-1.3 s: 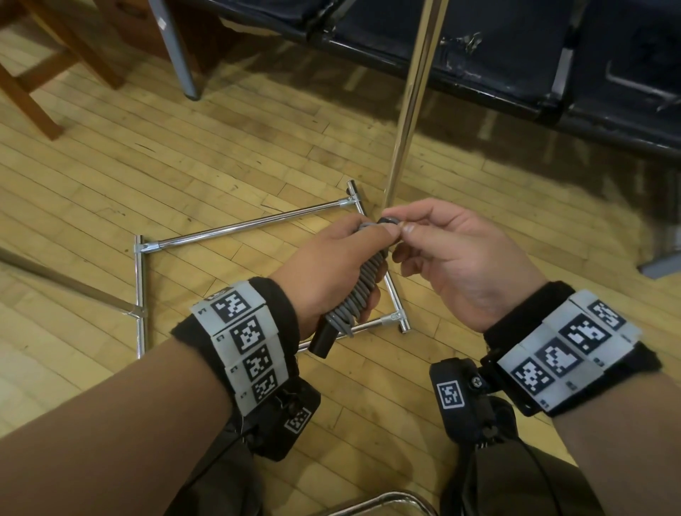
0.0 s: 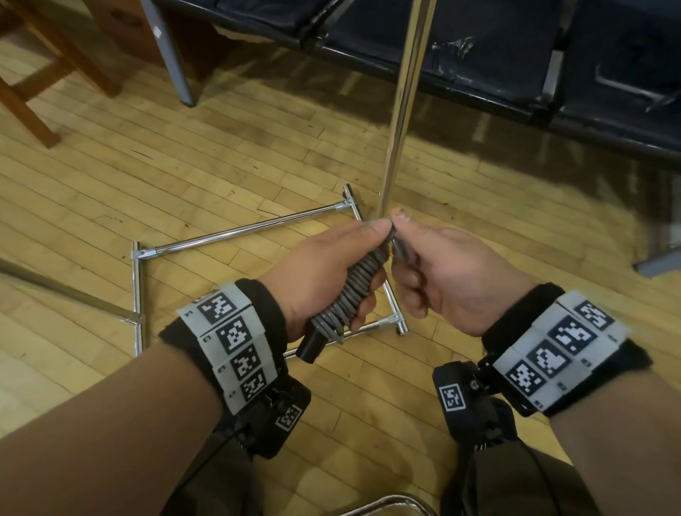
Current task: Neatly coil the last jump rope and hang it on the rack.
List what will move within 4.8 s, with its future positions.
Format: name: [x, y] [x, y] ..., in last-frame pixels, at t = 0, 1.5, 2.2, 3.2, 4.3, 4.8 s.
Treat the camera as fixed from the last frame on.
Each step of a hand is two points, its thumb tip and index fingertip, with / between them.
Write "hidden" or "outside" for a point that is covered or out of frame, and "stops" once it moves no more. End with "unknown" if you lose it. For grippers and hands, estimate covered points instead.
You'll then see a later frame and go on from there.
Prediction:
coiled gray jump rope with black handles: [349, 293] [375, 272] [365, 266] hidden hidden hidden
left hand: [386, 224]/[396, 250] [385, 288]/[374, 271] [394, 282]/[378, 259] unknown
right hand: [391, 214]/[382, 253] [405, 221]/[424, 251] [398, 214]/[407, 250] unknown

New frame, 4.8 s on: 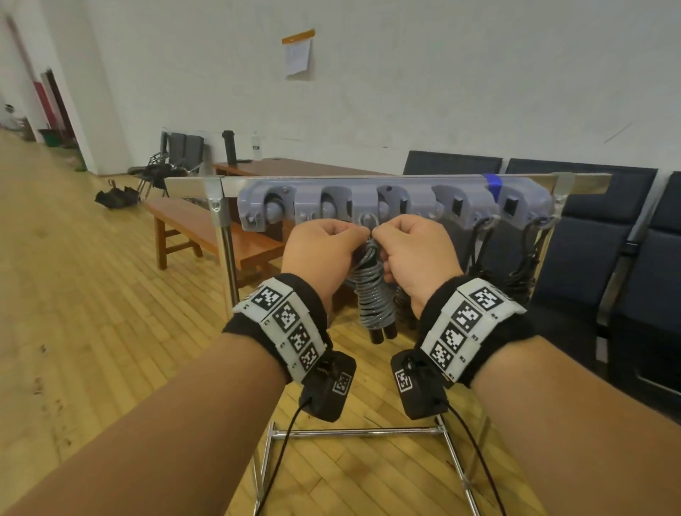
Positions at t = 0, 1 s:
coiled gray jump rope with black handles: [372, 289] [387, 296]
left hand: [364, 232]/[367, 240] [462, 365]/[460, 367]
right hand: [378, 232]/[373, 244] [528, 358]/[521, 368]

